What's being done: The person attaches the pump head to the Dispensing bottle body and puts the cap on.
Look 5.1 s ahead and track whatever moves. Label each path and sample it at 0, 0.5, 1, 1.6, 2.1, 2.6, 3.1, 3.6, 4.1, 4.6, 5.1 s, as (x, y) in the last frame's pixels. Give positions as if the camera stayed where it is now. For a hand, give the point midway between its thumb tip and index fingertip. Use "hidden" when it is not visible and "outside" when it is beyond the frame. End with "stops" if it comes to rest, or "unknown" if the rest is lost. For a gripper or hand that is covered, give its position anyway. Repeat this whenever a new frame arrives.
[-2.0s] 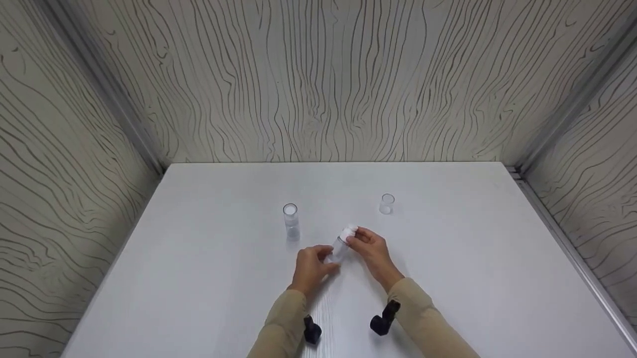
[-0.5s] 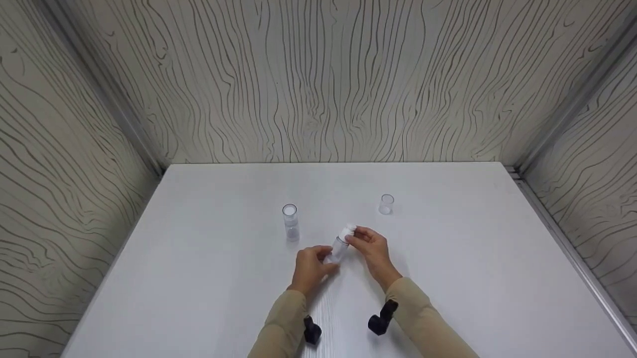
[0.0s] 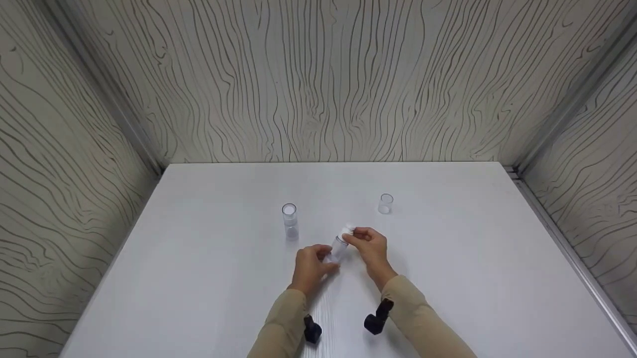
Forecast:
right hand: (354, 242) (354, 242) (355, 243) (361, 243) (378, 236) (393, 229) (399, 218) (396, 211) stops

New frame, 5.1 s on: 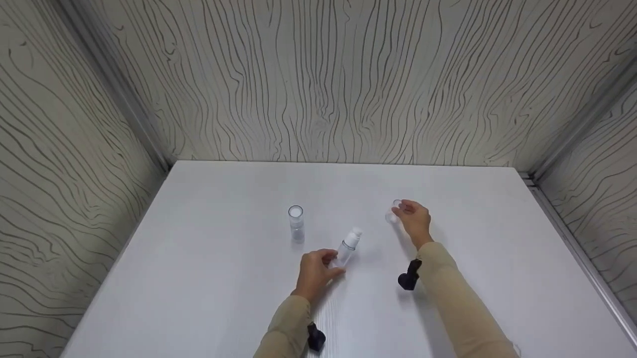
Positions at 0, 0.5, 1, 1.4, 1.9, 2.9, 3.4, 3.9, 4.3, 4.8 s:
white pump head: (353, 237) (354, 237) (354, 238) (356, 238) (358, 243) (357, 244) (361, 243) stops
clear plastic cap: (394, 211) (391, 215) (386, 221) (384, 224) (384, 226) (379, 230) (377, 232) (372, 236) (366, 241) (365, 243)
right hand: (405, 213) (403, 218) (399, 224) (398, 227) (399, 228) (394, 233) (393, 234) (387, 239) (381, 244) (379, 246)

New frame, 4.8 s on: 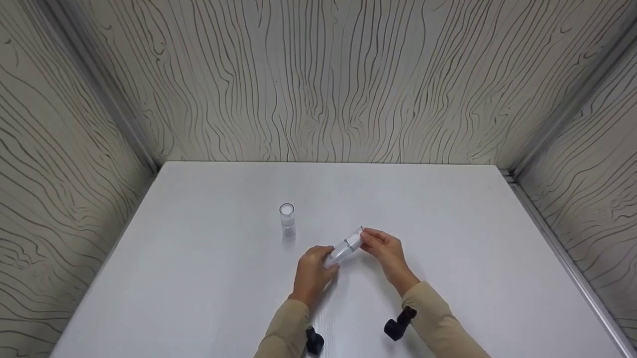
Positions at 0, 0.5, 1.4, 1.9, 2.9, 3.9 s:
clear dispensing bottle body: (339, 254) (341, 254) (344, 257) (348, 254) (353, 239) (351, 231)
white pump head: (354, 241) (357, 239) (356, 242) (360, 238) (361, 224) (353, 215)
clear plastic cap: (355, 239) (357, 237) (357, 239) (362, 236) (361, 224) (353, 215)
left hand: (344, 264) (347, 264) (349, 268) (353, 267) (360, 250) (357, 239)
right hand: (369, 242) (370, 242) (368, 243) (380, 243) (385, 255) (383, 256)

